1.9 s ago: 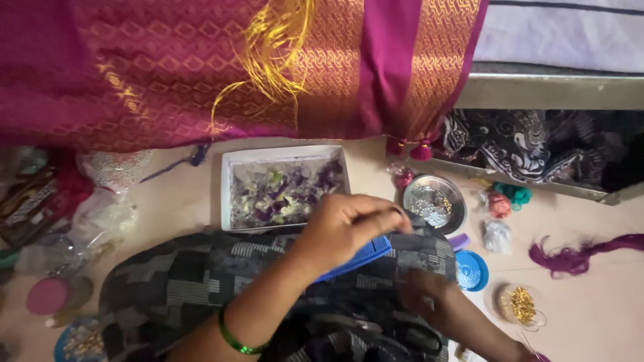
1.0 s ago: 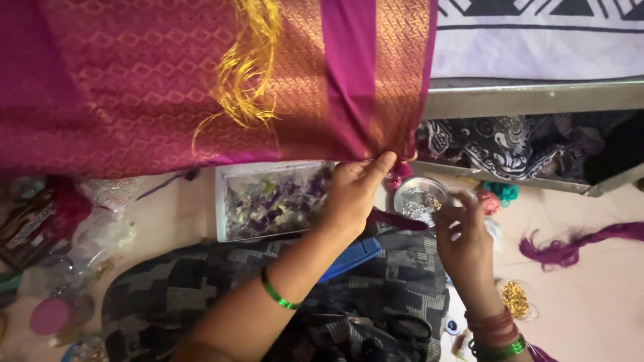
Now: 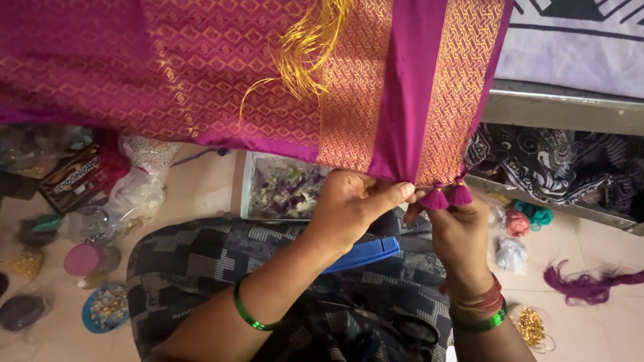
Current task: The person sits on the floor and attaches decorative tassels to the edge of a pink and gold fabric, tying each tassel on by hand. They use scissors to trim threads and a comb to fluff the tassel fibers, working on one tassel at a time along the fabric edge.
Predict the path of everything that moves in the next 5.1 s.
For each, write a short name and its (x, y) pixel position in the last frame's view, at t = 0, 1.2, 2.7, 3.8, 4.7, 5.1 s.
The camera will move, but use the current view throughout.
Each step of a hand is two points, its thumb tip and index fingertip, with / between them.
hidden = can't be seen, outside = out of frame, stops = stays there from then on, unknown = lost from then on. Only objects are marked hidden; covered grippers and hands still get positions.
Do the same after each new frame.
pink and gold fabric: (262, 72) (267, 69) (249, 66) (248, 58) (256, 71) (253, 70)
magenta thread bundle with needle: hidden hidden (389, 205) (500, 136) (394, 203) (388, 195)
left hand: (404, 191)/(413, 188) (420, 170)/(422, 183) (398, 183)/(414, 193) (391, 165)/(409, 180) (395, 198)/(406, 201) (379, 190)/(379, 185)
right hand: (422, 198)/(416, 193) (423, 197)/(416, 191) (423, 187)/(430, 179) (638, 108)/(638, 95) (420, 235)/(394, 227) (399, 171)/(395, 156)

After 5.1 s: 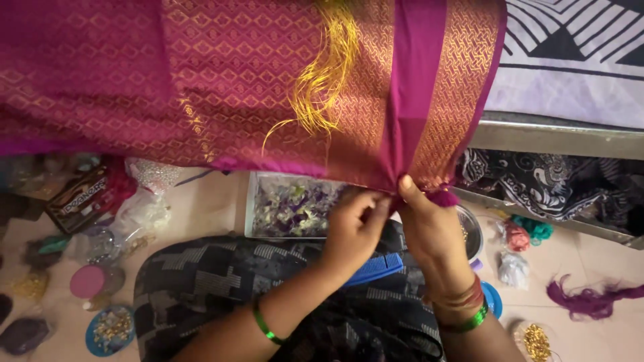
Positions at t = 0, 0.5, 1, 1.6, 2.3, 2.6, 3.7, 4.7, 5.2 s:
pink and gold fabric: (267, 88) (274, 117) (275, 125) (285, 96) (278, 98) (279, 96) (272, 86) stops
blue comb: (370, 269) (370, 269) (347, 240) (462, 273) (467, 220) (390, 315) (363, 305) stops
magenta thread bundle with needle: (394, 204) (388, 226) (385, 202) (391, 218) (382, 227) (386, 233) (386, 225) (374, 216) (375, 241)
single gold thread strand: hidden hidden hidden hidden hidden hidden (409, 189) (394, 185) (376, 199)
left hand: (386, 199)/(386, 194) (409, 189)/(402, 190) (407, 179)/(403, 177) (410, 190)/(405, 193) (404, 189)/(404, 197) (403, 196)/(410, 202) (402, 191)/(406, 196) (376, 186)/(381, 188) (389, 201)/(400, 200)
right hand: (404, 180)/(399, 167) (410, 245)/(417, 234) (369, 270)/(372, 236) (477, 264)/(461, 243) (485, 236)/(472, 215) (414, 319)/(394, 294) (416, 186)/(421, 183) (602, 317)/(598, 308) (379, 253)/(372, 208)

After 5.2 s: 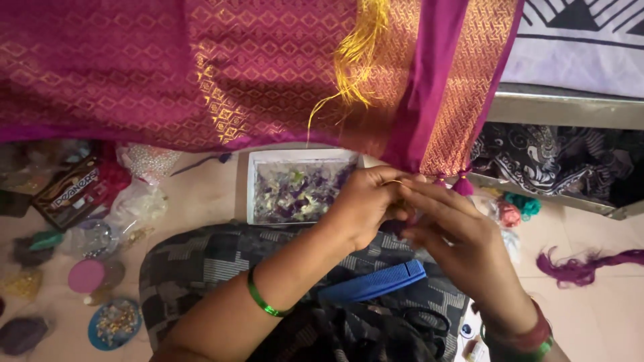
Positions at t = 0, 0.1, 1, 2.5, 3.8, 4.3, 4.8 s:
pink and gold fabric: (287, 72) (288, 73) (300, 74) (309, 76) (295, 76) (288, 76) (297, 81)
magenta thread bundle with needle: (397, 223) (395, 223) (409, 192) hidden hidden (418, 195) hidden
single gold thread strand: (399, 182) (423, 193) (414, 180) hidden (430, 182) (415, 174) (439, 189)
left hand: (411, 183)/(421, 183) (411, 179)/(419, 186) (416, 188)/(406, 186) (408, 180)/(405, 173) (432, 186)/(419, 181) (405, 174)/(398, 170) (431, 196)/(433, 187)
right hand: (407, 234)/(401, 191) (424, 249)/(420, 210) (443, 163)/(445, 152) (420, 165)/(407, 146) (441, 180)/(435, 180) (430, 181)/(425, 180) (448, 198)/(449, 189)

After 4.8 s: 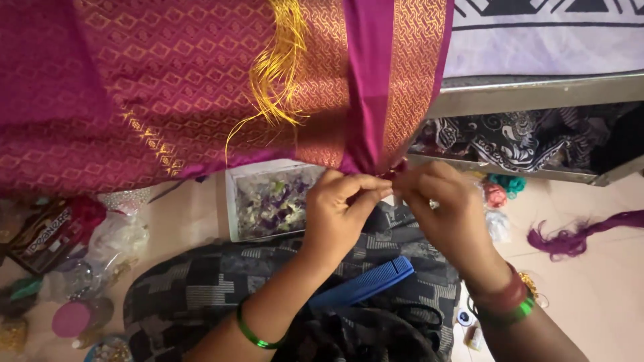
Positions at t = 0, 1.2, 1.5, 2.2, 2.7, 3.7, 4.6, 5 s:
pink and gold fabric: (229, 88) (232, 86) (227, 74) (227, 80) (231, 75) (234, 82) stops
magenta thread bundle with needle: hidden hidden (385, 204) (372, 198) (373, 201) (371, 215) (375, 211) (376, 212)
single gold thread strand: (390, 183) (387, 185) (387, 177) (387, 186) (383, 176) (369, 172) (385, 192) (383, 193)
left hand: (384, 191)/(384, 181) (381, 202)/(382, 197) (393, 202)/(392, 189) (366, 179)/(383, 151) (364, 163)/(362, 167) (365, 190)/(355, 188) (378, 201)/(374, 195) (378, 200)/(372, 195)
right hand: (399, 191)/(399, 182) (407, 164)/(404, 161) (395, 192)/(393, 184) (402, 193)/(404, 184) (411, 188)/(391, 179) (384, 195)/(372, 176) (451, 174)/(448, 160) (397, 203)/(400, 193)

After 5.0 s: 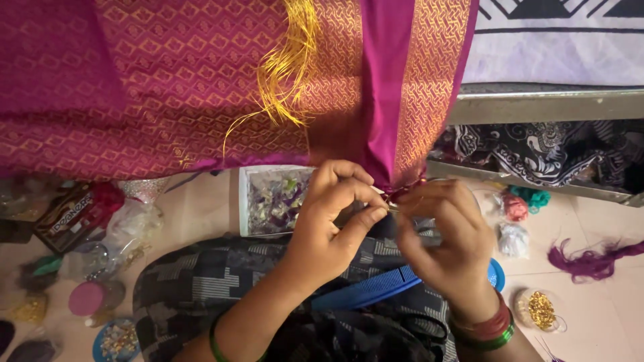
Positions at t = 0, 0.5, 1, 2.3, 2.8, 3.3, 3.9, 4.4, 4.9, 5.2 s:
pink and gold fabric: (241, 86) (246, 88) (241, 93) (222, 100) (218, 86) (226, 80) (218, 72) stops
black-handled scissors: (409, 328) (409, 328) (409, 328) (457, 308) (465, 251) (509, 239) (442, 188) (456, 198) hidden hidden
magenta thread bundle with needle: (380, 223) (385, 225) (386, 224) hidden hidden (370, 182) (366, 182) (345, 187) (366, 256) (329, 240)
single gold thread strand: (389, 204) (391, 205) (388, 204) (375, 167) (379, 172) hidden hidden hidden hidden hidden
left hand: (383, 211)/(378, 206) (389, 214)/(383, 208) (363, 187)/(368, 187) (367, 171)/(366, 169) (368, 175)/(362, 180) (389, 155)/(390, 153) (373, 166)/(380, 170) (353, 163)/(361, 167) (375, 238)/(387, 243) (320, 216)/(339, 219)
right hand: (404, 216)/(406, 206) (403, 215)/(401, 208) (413, 207)/(424, 206) (488, 359)/(486, 346) (487, 302)/(497, 291) (526, 293)/(540, 272) (464, 241)/(493, 206) (482, 251)/(486, 225) (400, 309)/(383, 278) (376, 273)/(366, 267)

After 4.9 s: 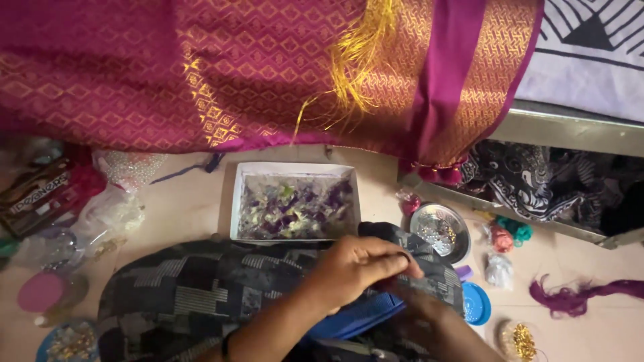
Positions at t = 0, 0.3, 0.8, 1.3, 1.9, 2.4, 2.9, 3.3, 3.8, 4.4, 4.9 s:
pink and gold fabric: (287, 72) (287, 72) (287, 72) (316, 84) (296, 113) (296, 113) (296, 113) (296, 113) hidden hidden hidden
magenta thread bundle with needle: (392, 280) (347, 259) (368, 277) (487, 232) (448, 281) (236, 274) (205, 283) (221, 290) stops
lime green thread bundle: hidden hidden hidden hidden hidden hidden hidden hidden outside outside (491, 331)
left hand: (401, 261)/(412, 268) (349, 234)/(367, 238) (361, 279)/(375, 285) (416, 202)/(417, 186) (429, 292)/(432, 263) (200, 278)/(203, 273) (142, 291)/(134, 287) (228, 287)/(226, 283) (341, 294)/(339, 289) (354, 304)/(351, 295) (420, 347)/(428, 307)
right hand: (405, 337)/(389, 304) (385, 298)/(373, 291) (358, 267)/(332, 252) (485, 242)/(486, 233) (461, 285)/(475, 265) (304, 269)/(308, 264) (312, 273)/(313, 266) (537, 262)/(540, 256) outside outside (495, 343)/(496, 336)

